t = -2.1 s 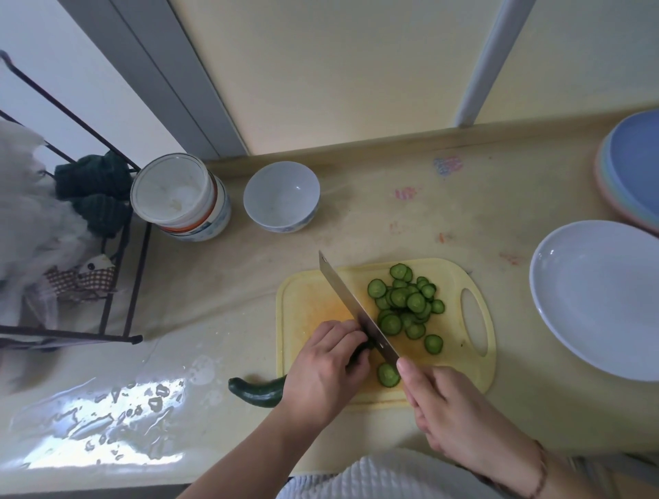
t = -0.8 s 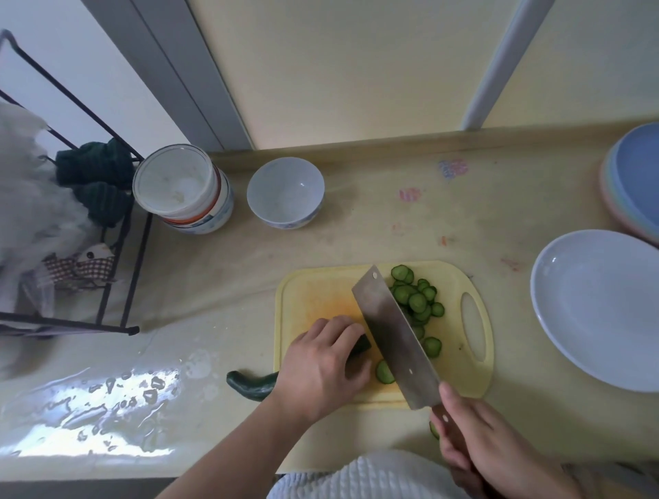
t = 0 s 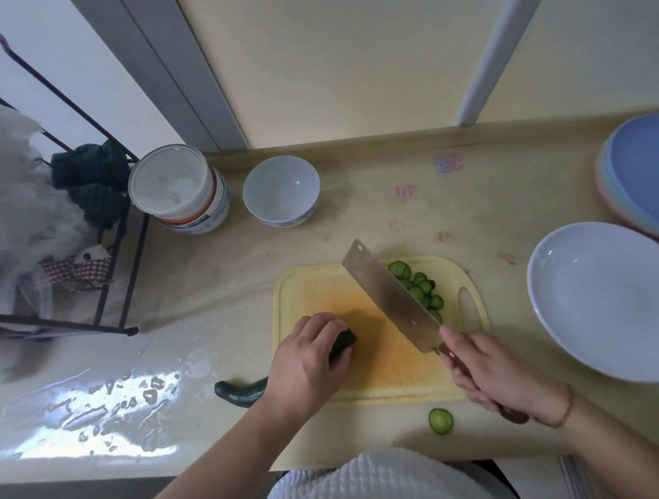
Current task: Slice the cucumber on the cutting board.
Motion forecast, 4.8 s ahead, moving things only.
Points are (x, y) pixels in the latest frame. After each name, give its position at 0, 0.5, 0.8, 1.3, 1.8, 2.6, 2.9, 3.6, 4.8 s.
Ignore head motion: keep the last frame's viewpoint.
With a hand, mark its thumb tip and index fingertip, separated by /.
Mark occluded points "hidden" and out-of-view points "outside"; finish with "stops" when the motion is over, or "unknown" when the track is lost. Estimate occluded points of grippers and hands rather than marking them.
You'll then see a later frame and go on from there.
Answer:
steel cleaver: (399, 305) (397, 321) (381, 319) (387, 318) (373, 309) (378, 312) (376, 310) (374, 305) (371, 303)
dark green cucumber: (262, 389) (288, 378) stops
left hand: (344, 352)/(342, 330) (374, 349)/(376, 332) (375, 347)/(378, 333) (371, 345)/(378, 334) stops
right hand: (438, 330)/(454, 370) (434, 358)/(461, 399) (417, 362)/(438, 405) (426, 370)/(444, 414) (408, 352)/(424, 398) (419, 364)/(441, 404) (414, 357)/(434, 400) (412, 355)/(430, 399) (409, 350)/(427, 394)

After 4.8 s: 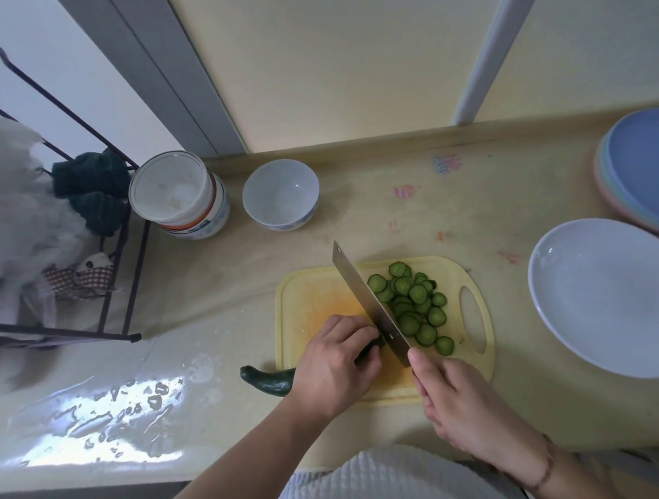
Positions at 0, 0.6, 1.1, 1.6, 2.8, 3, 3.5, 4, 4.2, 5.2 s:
right hand: (411, 351)/(430, 395) (398, 347)/(415, 392) (413, 360)/(431, 404) (416, 371)/(433, 411) (414, 373)/(438, 412) (406, 361)/(427, 405) (409, 336)/(422, 380) (406, 367)/(429, 407) (404, 364)/(426, 406) (414, 362)/(434, 402)

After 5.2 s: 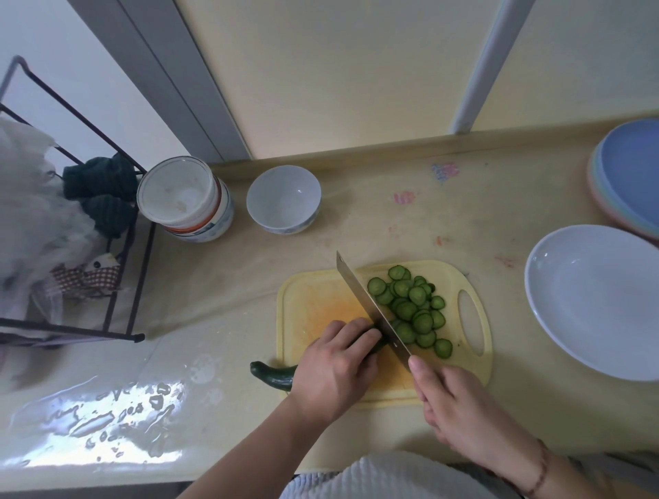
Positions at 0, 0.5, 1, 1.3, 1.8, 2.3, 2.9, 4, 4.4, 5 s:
steel cleaver: (375, 311) (373, 308) (382, 305) (374, 310) (367, 304) (374, 307) (375, 315) (354, 299) (340, 289) (382, 335)
dark green cucumber: (291, 378) (292, 378) (292, 378) (291, 379) (292, 380) (290, 381) (289, 380) (342, 380) stops
left hand: (371, 352)/(380, 334) (372, 353)/(379, 336) (373, 351)/(378, 336) (372, 350)/(378, 337) (374, 351)/(379, 335) (374, 348)/(376, 334) (373, 348)/(376, 335) (400, 358)/(394, 350) (403, 336)/(398, 323) (397, 289)/(385, 279)
right hand: (413, 360)/(432, 402) (410, 353)/(431, 395) (413, 341)/(433, 385) (415, 363)/(434, 406) (399, 348)/(417, 390) (409, 349)/(427, 393) (414, 362)/(432, 407) (415, 357)/(427, 352) (404, 359)/(427, 348) (398, 374)/(423, 360)

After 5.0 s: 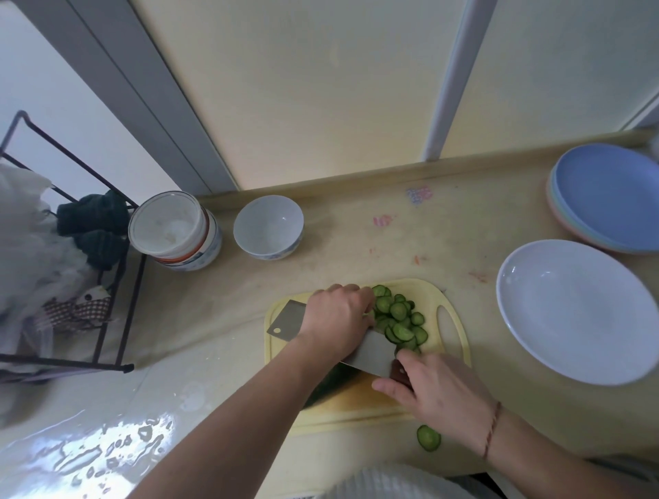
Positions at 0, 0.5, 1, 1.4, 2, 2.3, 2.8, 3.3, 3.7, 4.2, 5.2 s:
steel cleaver: (362, 352) (331, 325) (383, 351) (379, 345) (358, 339) (357, 337) (357, 341) (355, 338) (345, 328) (348, 330) (351, 336)
dark green cucumber: (323, 388) (323, 388) (272, 400) (269, 401) (269, 394) stops
left hand: (377, 308)/(366, 299) (346, 342)/(353, 346) (350, 383)/(353, 358) (346, 387)/(353, 360) (350, 374)/(353, 351) (350, 371)/(356, 350) stops
right hand: (377, 389)/(403, 375) (377, 363)/(405, 389) (425, 381)/(443, 422) (420, 368)/(439, 408) (392, 375)/(410, 411) (392, 376)/(412, 414) (398, 386)/(415, 422) (396, 375)/(415, 417) (381, 359)/(401, 399) (385, 367)/(410, 411) (390, 376)/(413, 417)

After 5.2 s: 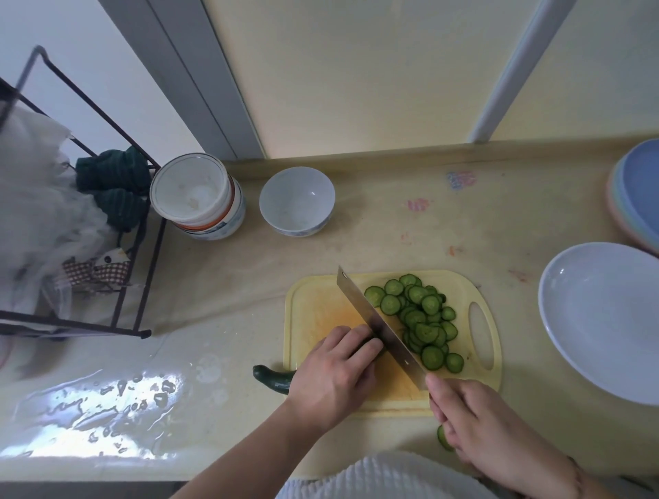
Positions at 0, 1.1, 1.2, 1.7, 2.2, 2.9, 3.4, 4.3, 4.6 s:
steel cleaver: (383, 328) (376, 325) (376, 324) (368, 308) (375, 323) (363, 316) (372, 315) (366, 320) (355, 307)
right hand: (426, 376)/(444, 420) (421, 377)/(440, 416) (420, 376)/(439, 415) (404, 343)/(419, 385) (417, 377)/(439, 412) (401, 359)/(423, 400) (407, 356)/(427, 399) (408, 366)/(428, 406) (390, 343)/(407, 383)

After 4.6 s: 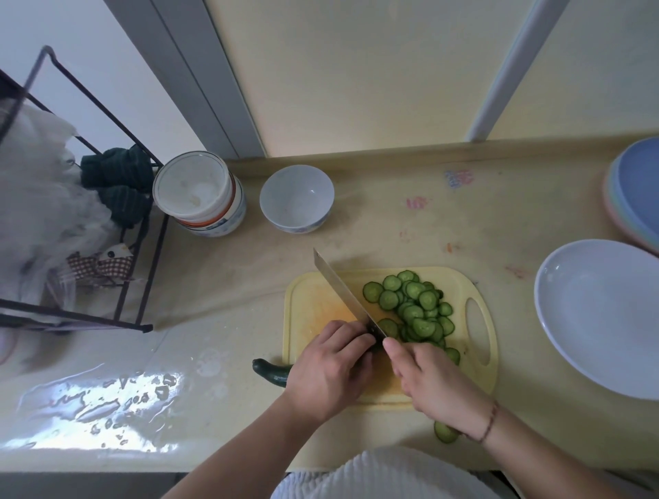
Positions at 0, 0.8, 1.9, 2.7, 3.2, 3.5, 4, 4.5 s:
steel cleaver: (353, 301) (370, 321) (363, 315) (362, 304) (363, 309) (364, 317) (359, 320) (360, 308)
left hand: (368, 349)/(373, 338) (367, 348)/(372, 340) (367, 350)/(371, 342) (371, 352)/(368, 343) (351, 343)/(354, 346) (367, 352)/(365, 346) (366, 348)/(368, 340) (369, 352)/(366, 341)
right hand: (387, 336)/(404, 376) (413, 373)/(436, 412) (405, 364)/(425, 406) (394, 337)/(411, 376) (396, 347)/(415, 389) (408, 368)/(432, 407) (400, 368)/(422, 408) (393, 343)/(407, 382)

